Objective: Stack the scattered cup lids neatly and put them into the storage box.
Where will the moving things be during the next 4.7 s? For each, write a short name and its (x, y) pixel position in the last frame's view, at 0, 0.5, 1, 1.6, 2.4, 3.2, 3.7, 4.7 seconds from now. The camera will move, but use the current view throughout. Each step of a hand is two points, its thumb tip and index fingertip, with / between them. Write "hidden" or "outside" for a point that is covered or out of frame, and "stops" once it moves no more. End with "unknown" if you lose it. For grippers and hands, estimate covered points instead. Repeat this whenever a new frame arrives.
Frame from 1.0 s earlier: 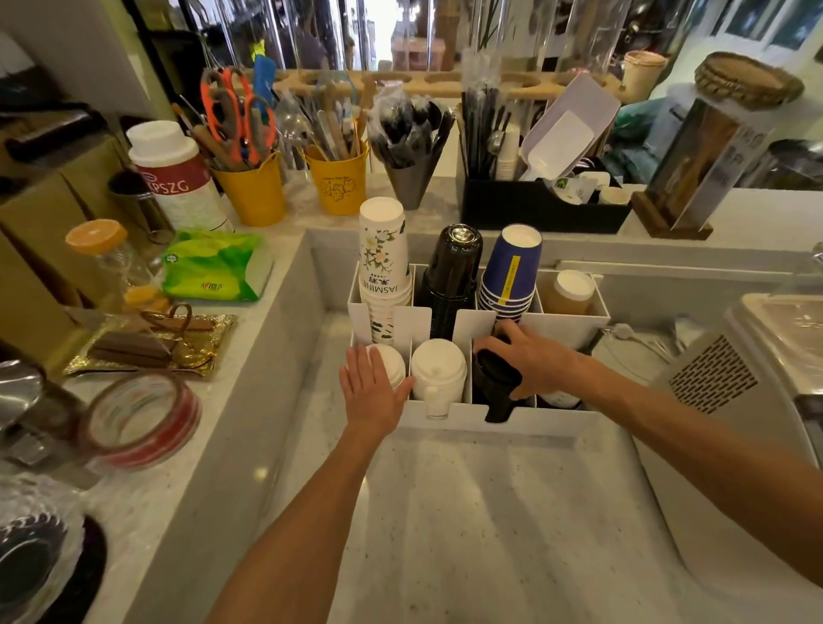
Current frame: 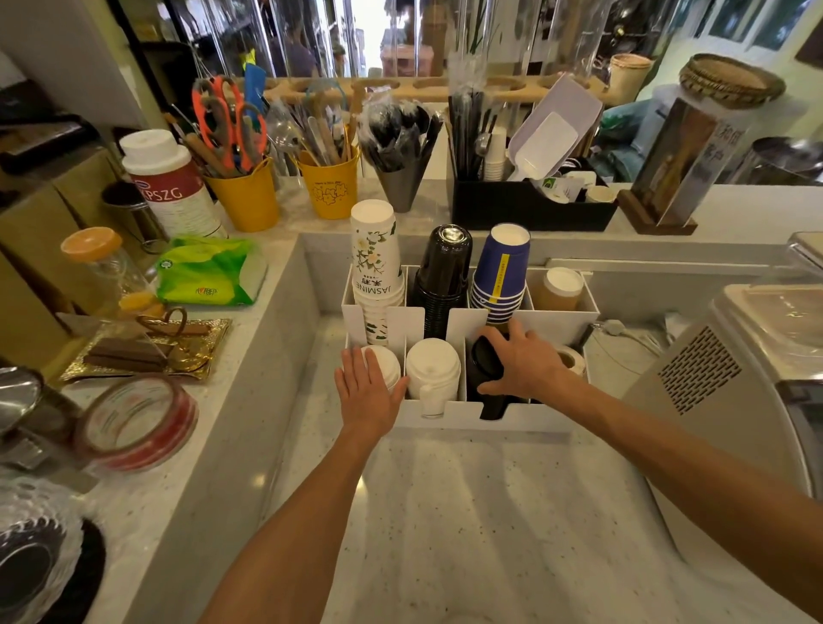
left hand: (404, 376)/(363, 349) (405, 377)/(363, 349) (404, 376)/(362, 348) (404, 378)/(363, 349) (403, 378)/(362, 350) (350, 375)/(347, 364) (347, 383)/(360, 370) (348, 382)/(360, 374)
right hand: (476, 387)/(484, 332) (466, 375)/(496, 328) (513, 394)/(466, 345) (511, 394)/(464, 355) (480, 381)/(496, 328) (587, 365)/(586, 355) (594, 377)/(585, 363) (587, 380)/(585, 364)

